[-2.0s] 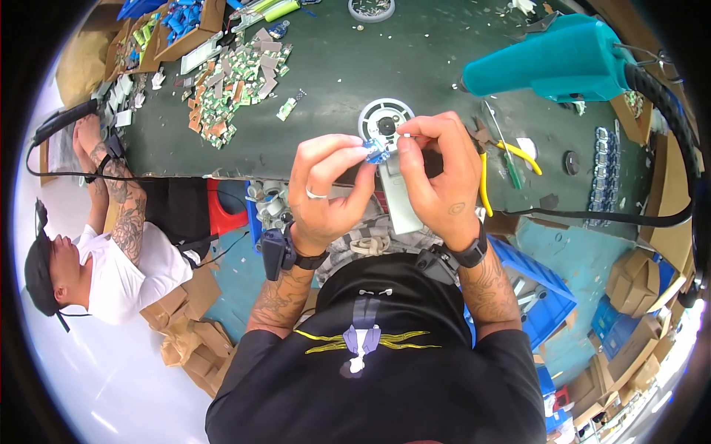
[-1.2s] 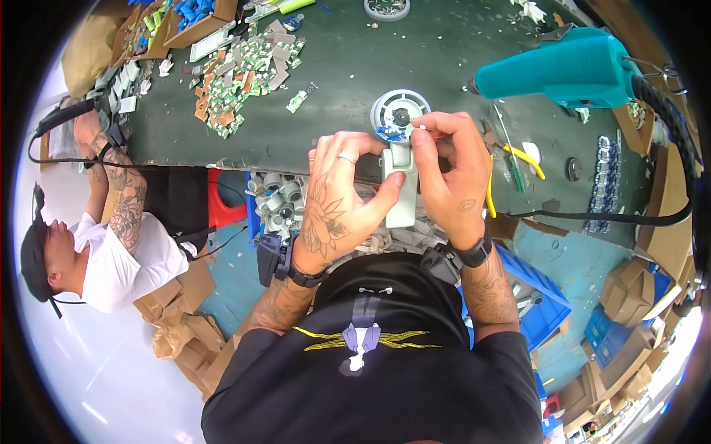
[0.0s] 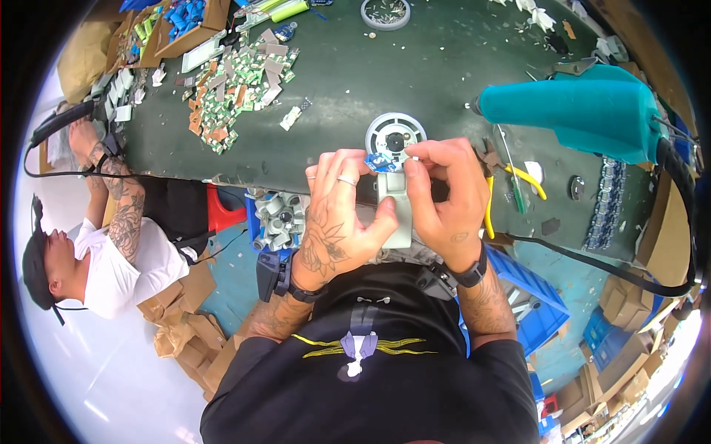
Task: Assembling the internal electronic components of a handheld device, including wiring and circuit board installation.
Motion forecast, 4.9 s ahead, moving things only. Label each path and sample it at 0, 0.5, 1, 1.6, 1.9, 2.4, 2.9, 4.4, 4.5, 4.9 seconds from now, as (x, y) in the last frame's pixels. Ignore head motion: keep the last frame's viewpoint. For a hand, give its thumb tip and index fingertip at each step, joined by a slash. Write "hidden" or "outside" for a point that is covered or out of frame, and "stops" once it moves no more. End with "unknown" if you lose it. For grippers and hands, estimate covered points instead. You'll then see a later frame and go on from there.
small blue circuit board: (380, 163) (382, 163) (386, 163) (382, 160) (384, 155) (388, 146) (385, 145) hidden hidden hidden
teal electric screwdriver: (572, 110) (572, 110) (572, 110) (572, 110) (565, 103) (572, 122) (598, 110) (534, 147) (538, 152) (533, 156)
left hand: (385, 205)/(372, 166) (382, 206)/(371, 164) (380, 175)/(377, 145) (396, 172)/(391, 141) (399, 169)/(402, 140) (398, 173)/(374, 119) (418, 99)/(415, 76) (423, 169)/(410, 132) stops
right hand: (409, 163)/(415, 151) (409, 163)/(415, 151) (410, 161)/(415, 149) (444, 175)/(473, 143) (620, 176)/(578, 74) (639, 193)/(542, 47) (660, 194)/(568, 17) (619, 265)/(504, 22) (626, 284)/(509, 21) (634, 269)/(491, 37)

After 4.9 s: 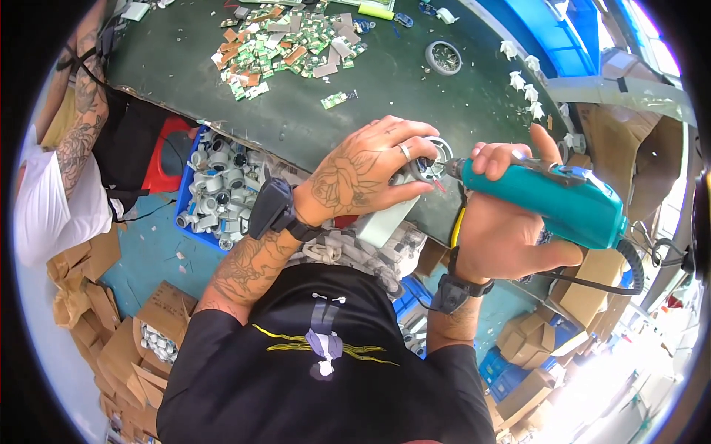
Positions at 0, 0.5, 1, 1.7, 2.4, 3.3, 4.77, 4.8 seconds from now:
teal electric screwdriver: (541, 196) (539, 194) (538, 184) (565, 207) (546, 198) (563, 210) (547, 164) (547, 164)
right hand: (585, 259)/(536, 127) (528, 193)/(523, 131) (516, 176)/(512, 138) (577, 215)/(563, 152) (541, 197)/(532, 137) (560, 201)/(557, 147) (449, 158)/(456, 158) (448, 159)/(456, 158)

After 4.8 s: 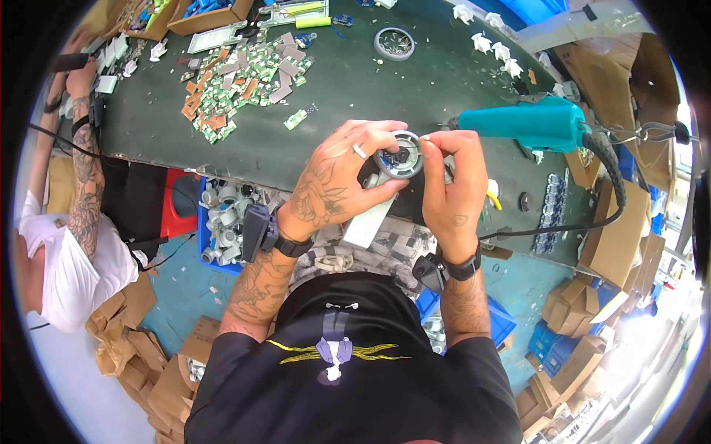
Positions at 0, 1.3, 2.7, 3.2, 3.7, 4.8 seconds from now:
small blue circuit board: (389, 159) (373, 156) hidden hidden hidden hidden
left hand: (397, 182)/(396, 144) (391, 163)/(391, 141) (401, 193)/(398, 137) (404, 192)/(400, 141) (402, 192)/(402, 145) (401, 167)/(399, 152)
right hand: (423, 145)/(430, 142) (395, 186)/(417, 148) (409, 168)/(415, 156) (408, 165)/(413, 158) (411, 160)/(419, 154) (418, 169)/(423, 156)

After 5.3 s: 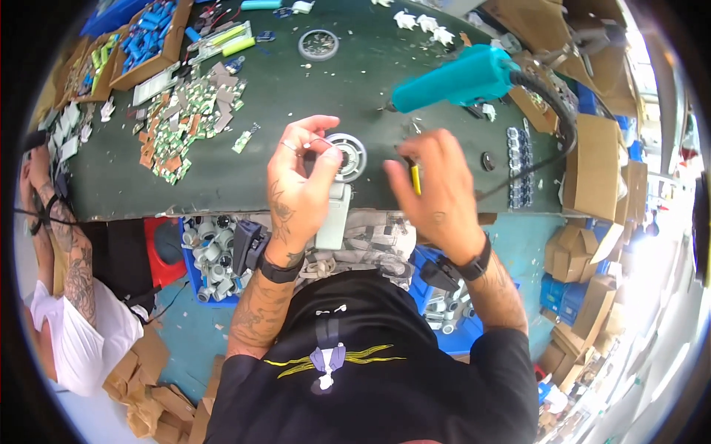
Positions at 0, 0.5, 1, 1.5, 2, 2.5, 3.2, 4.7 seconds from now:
yellow-handled pliers: (413, 170) (425, 161) (469, 133) (404, 177) (378, 148) (374, 155) (372, 163) (415, 178)
small motor with red and black wires: (343, 159) (337, 153) (335, 152) (339, 152) (341, 153) (340, 151) (337, 145) (387, 151)
left hand: (336, 151)/(330, 151) (325, 140)/(323, 144) (324, 137)/(322, 138) (329, 135)/(327, 138) (331, 136)/(331, 131) (331, 134)/(331, 128) (346, 175)/(333, 120) (344, 176)/(331, 122)
right hand: (393, 169)/(406, 153) (426, 178)/(440, 178) (483, 150)/(467, 159) (402, 199)/(409, 187) (402, 179)/(387, 162) (391, 179)/(380, 167) (381, 182)/(380, 168) (411, 196)/(420, 182)

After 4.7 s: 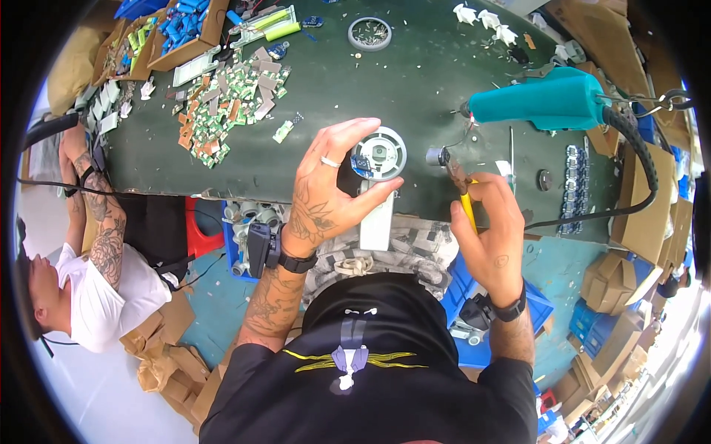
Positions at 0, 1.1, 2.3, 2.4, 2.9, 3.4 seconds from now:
small blue circuit board: (362, 163) (373, 167) (371, 174) (370, 172) stops
yellow-handled pliers: (463, 189) (460, 179) (452, 177) (453, 176) (456, 181) (456, 183)
small motor with red and black wires: (437, 157) (432, 149) (421, 153) stops
left hand: (388, 179)/(376, 121) (390, 186)/(388, 131) (386, 194)/(386, 136) (390, 194)/(386, 138) (395, 191)/(376, 154) (393, 190)/(371, 153)
right hand: (456, 209)/(468, 196) (455, 200)/(465, 186) (451, 199)/(457, 184) (451, 199)/(457, 184) (452, 204)/(460, 189) (452, 203)/(460, 190)

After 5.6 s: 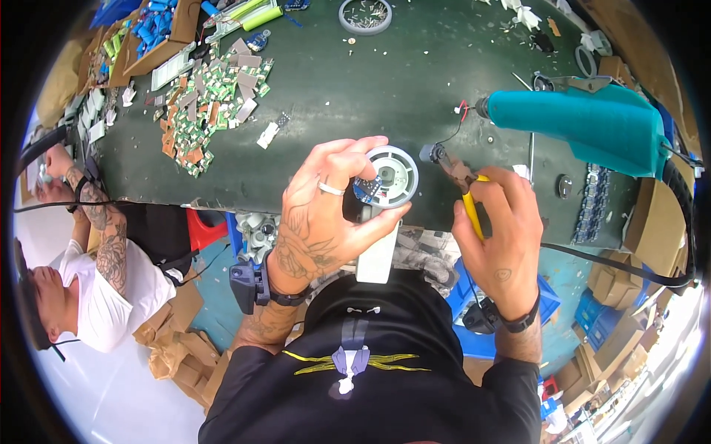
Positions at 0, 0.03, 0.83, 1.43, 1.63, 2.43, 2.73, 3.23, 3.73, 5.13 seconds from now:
pale green handheld fan body: (382, 209) (383, 208) (383, 207) (383, 207) (383, 207) (389, 208) (389, 207) (398, 207) (402, 209) (386, 208)
small blue circuit board: (368, 189) (368, 190) (366, 185) (369, 180) (369, 179) (381, 178) (384, 176) hidden hidden (377, 185)
yellow-handled pliers: (467, 186) (467, 186) (470, 185) (468, 163) (462, 144) (593, 209) (545, 181) hidden hidden (548, 182)
small motor with red and black wires: (430, 153) (430, 153) (434, 152) (435, 130) (434, 114) (450, 117) stops
small silver motor with red wire: hidden hidden hidden hidden hidden hidden hidden hidden outside (445, 179)
left hand: (395, 203)/(371, 168) (396, 202)/(370, 167) (394, 201)/(364, 165) (398, 196)/(365, 162) (398, 196)/(367, 164) (409, 200)/(377, 165) (409, 198)/(381, 161) (417, 194)/(387, 155) (423, 197)/(397, 159) (403, 205)/(368, 163)
right hand: (462, 209)/(469, 194) (462, 209)/(470, 194) (464, 209)/(474, 194) (466, 190)/(476, 175) (461, 165)/(472, 148) (586, 213)/(587, 209) (548, 176)/(560, 176) (292, 98)/(277, 81) outside (443, 197)/(466, 167)

